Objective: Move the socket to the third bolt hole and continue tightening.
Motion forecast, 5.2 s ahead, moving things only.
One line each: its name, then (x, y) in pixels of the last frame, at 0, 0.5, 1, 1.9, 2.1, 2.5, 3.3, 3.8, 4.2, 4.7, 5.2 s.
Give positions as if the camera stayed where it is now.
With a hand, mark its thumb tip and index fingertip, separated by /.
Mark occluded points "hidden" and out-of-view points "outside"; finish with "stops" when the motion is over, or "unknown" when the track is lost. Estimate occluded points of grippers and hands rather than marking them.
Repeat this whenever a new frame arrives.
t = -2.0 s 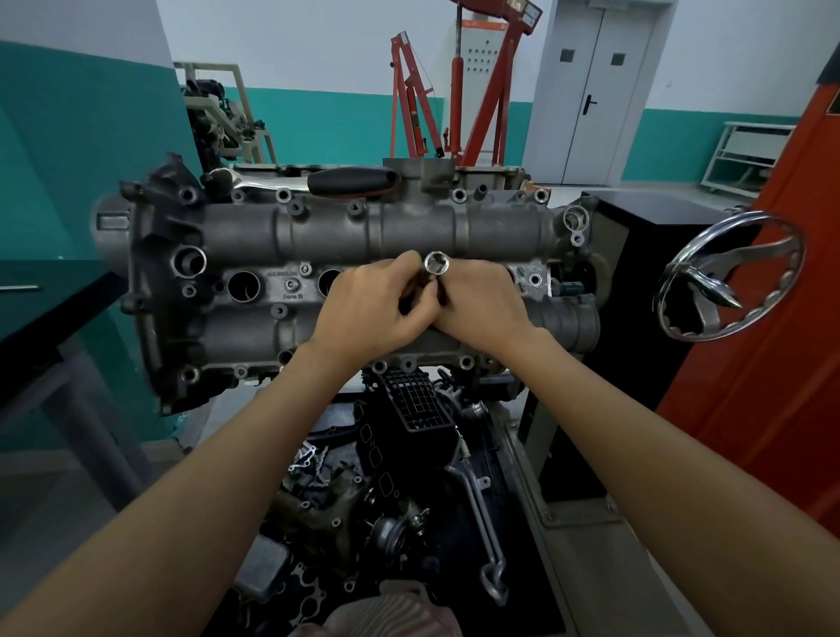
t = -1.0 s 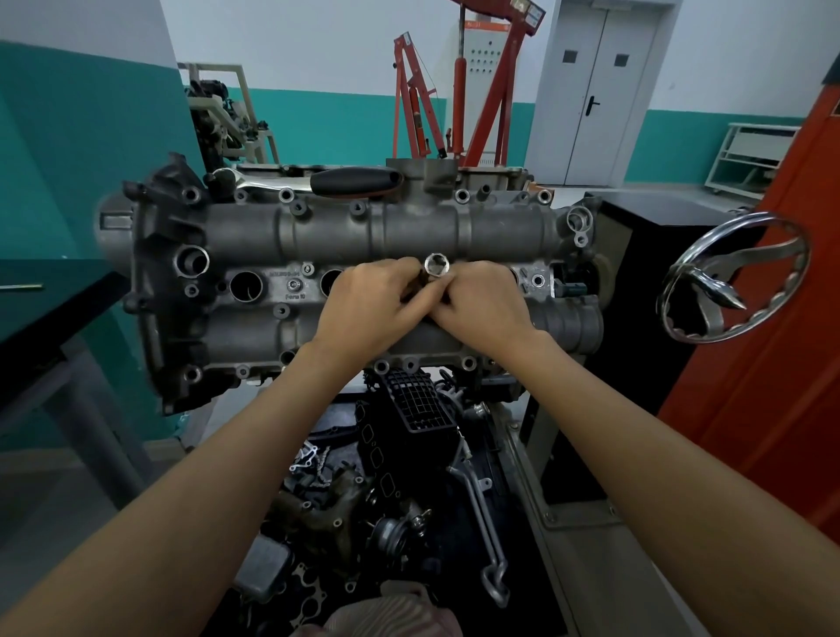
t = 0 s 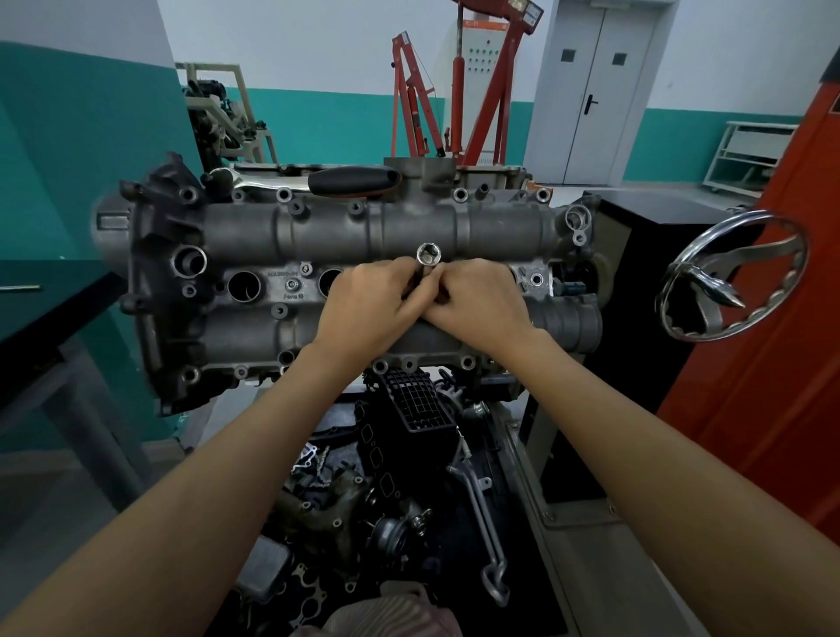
chrome socket with extension bar: (428, 255) (430, 253) (425, 258) (435, 262) (441, 272) (429, 261) (434, 267) (430, 258) (440, 264) (440, 261) (433, 260)
left hand: (437, 266)/(402, 297) (437, 266)/(403, 294) (434, 267)/(410, 288) (445, 269)/(403, 301) (448, 273)/(413, 295) (436, 272)/(409, 283) (442, 273)/(414, 289) (438, 265)/(407, 299) (440, 275)/(418, 284) (446, 270)/(419, 287) (447, 267)/(408, 285)
right hand: (416, 283)/(442, 300) (409, 284)/(432, 285) (410, 283)/(426, 276) (423, 286)/(448, 302) (427, 289)/(446, 303) (419, 285)/(433, 284) (420, 289)/(433, 288) (412, 282)/(438, 301) (420, 291)/(435, 287) (423, 288)/(434, 296) (417, 286)/(430, 286)

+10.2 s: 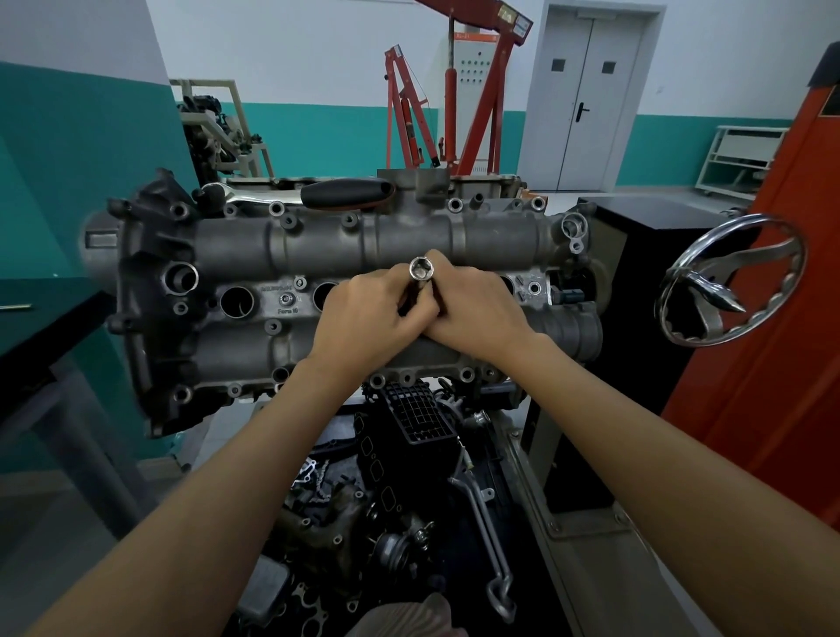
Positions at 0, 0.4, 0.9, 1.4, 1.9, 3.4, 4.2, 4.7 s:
right hand: (410, 301)/(429, 285) (412, 301)/(428, 290) (410, 298)/(425, 291) (409, 299)/(425, 293) (407, 295)/(421, 292) (405, 298)/(424, 304) (415, 296)/(429, 302) (415, 300)/(432, 287)

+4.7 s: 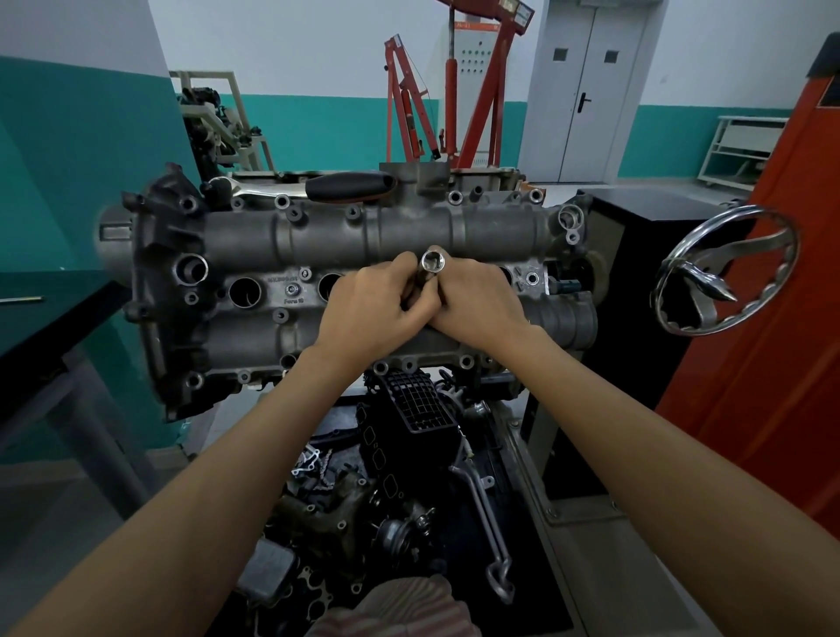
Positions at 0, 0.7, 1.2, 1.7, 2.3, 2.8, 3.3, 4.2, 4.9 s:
right hand: (417, 290)/(433, 278) (418, 289)/(434, 304) (414, 287)/(433, 302) (419, 291)/(434, 289) (424, 290)/(438, 303) (413, 292)/(439, 303) (422, 298)/(423, 299) (419, 293)/(438, 303) (421, 286)/(442, 304)

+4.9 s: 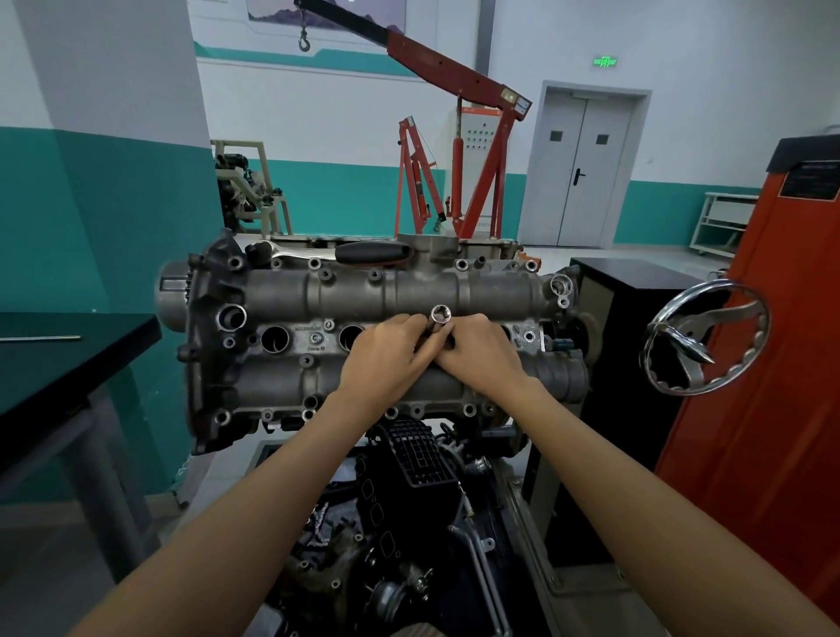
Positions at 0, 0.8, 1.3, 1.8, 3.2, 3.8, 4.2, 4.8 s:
right hand: (430, 339)/(448, 356) (433, 342)/(447, 357) (429, 342)/(430, 349) (421, 342)/(430, 341) (427, 344)/(439, 332) (428, 343)/(438, 329) (427, 344)/(430, 351) (429, 341)/(432, 347)

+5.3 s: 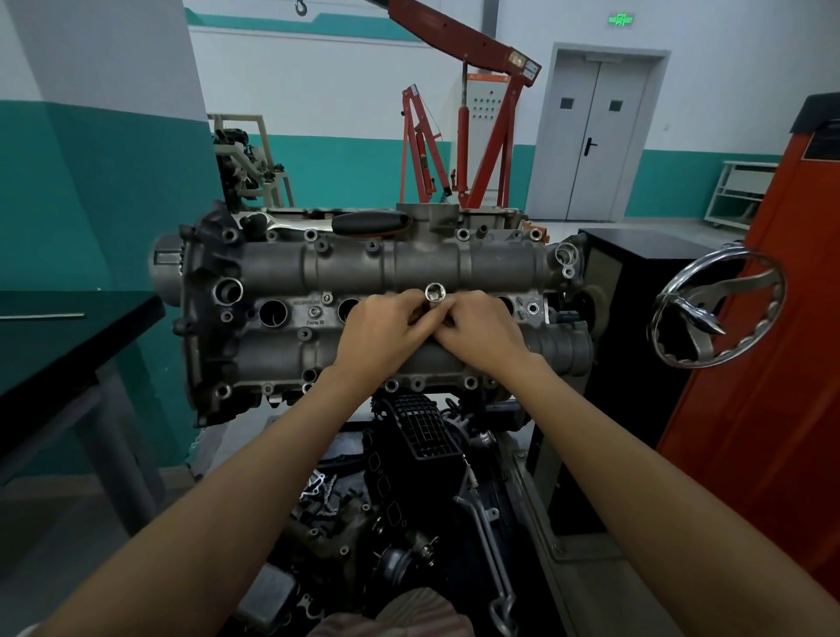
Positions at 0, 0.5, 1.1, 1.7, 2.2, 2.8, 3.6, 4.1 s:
left hand: (447, 296)/(417, 317) (443, 297)/(405, 330) (441, 294)/(407, 327) (446, 293)/(412, 322) (443, 292)/(422, 316) stops
right hand: (426, 313)/(432, 321) (422, 316)/(432, 321) (426, 311)/(440, 326) (422, 314)/(432, 310) (421, 313)/(431, 309) (422, 315)/(433, 315) (425, 313)/(433, 325) (418, 314)/(434, 302)

